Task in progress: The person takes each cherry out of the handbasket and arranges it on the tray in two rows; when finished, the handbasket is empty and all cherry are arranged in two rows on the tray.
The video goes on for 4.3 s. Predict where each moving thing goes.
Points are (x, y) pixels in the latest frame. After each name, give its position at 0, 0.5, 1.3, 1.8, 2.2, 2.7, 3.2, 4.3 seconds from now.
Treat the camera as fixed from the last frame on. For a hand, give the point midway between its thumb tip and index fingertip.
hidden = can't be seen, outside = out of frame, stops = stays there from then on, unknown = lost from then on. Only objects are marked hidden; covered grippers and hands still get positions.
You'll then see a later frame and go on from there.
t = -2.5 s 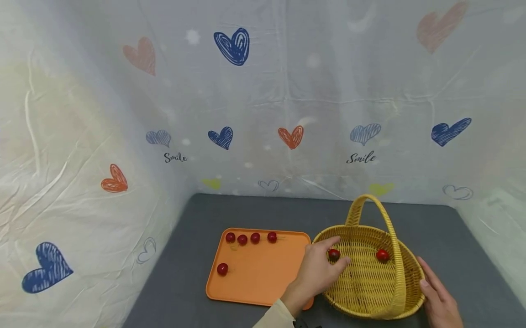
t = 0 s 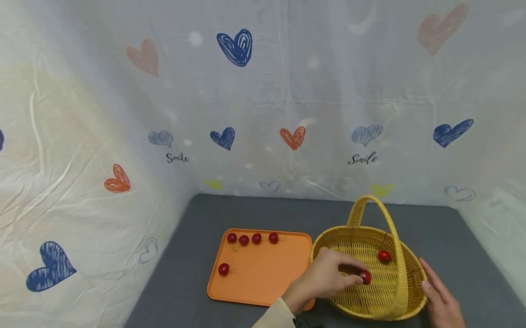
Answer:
dark red cherry: (366, 277) (306, 264) (246, 263) (240, 268) stops
left hand: (365, 278) (305, 263) (246, 263) (240, 269) (241, 267) (267, 253) (324, 254) (336, 275)

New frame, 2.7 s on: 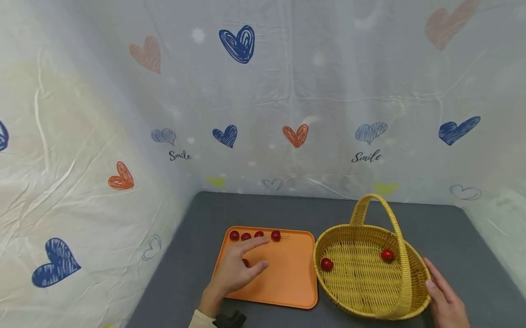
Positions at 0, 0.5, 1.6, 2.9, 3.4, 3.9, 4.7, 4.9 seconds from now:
red cherry: (327, 264) (327, 264) hidden (363, 278) (380, 280) (363, 271) (268, 258) (264, 258)
left hand: (269, 251) (326, 252) (339, 273) (366, 277) (381, 282) (361, 271) (268, 259) (265, 260)

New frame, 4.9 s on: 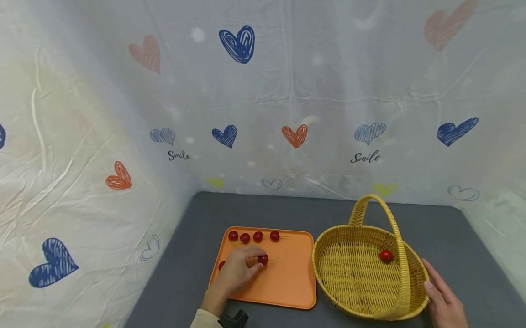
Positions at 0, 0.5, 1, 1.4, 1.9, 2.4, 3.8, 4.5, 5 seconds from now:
bright red cherry: (385, 256) (385, 256) (385, 256) (385, 256) (385, 256) (385, 256) (372, 267) (375, 268) (381, 267)
left hand: (264, 261) (262, 266) (261, 266) (269, 256) (324, 249) (371, 253) (377, 263) (379, 268) (384, 268)

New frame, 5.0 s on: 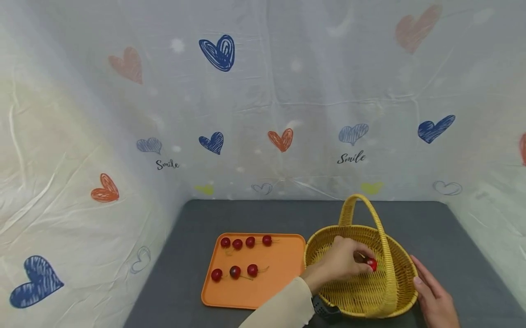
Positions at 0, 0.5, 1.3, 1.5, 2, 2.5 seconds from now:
bright red cherry: (372, 265) (341, 260) (278, 269) (277, 270) (274, 271) (272, 270)
left hand: (374, 267) (342, 260) (279, 269) (278, 271) stops

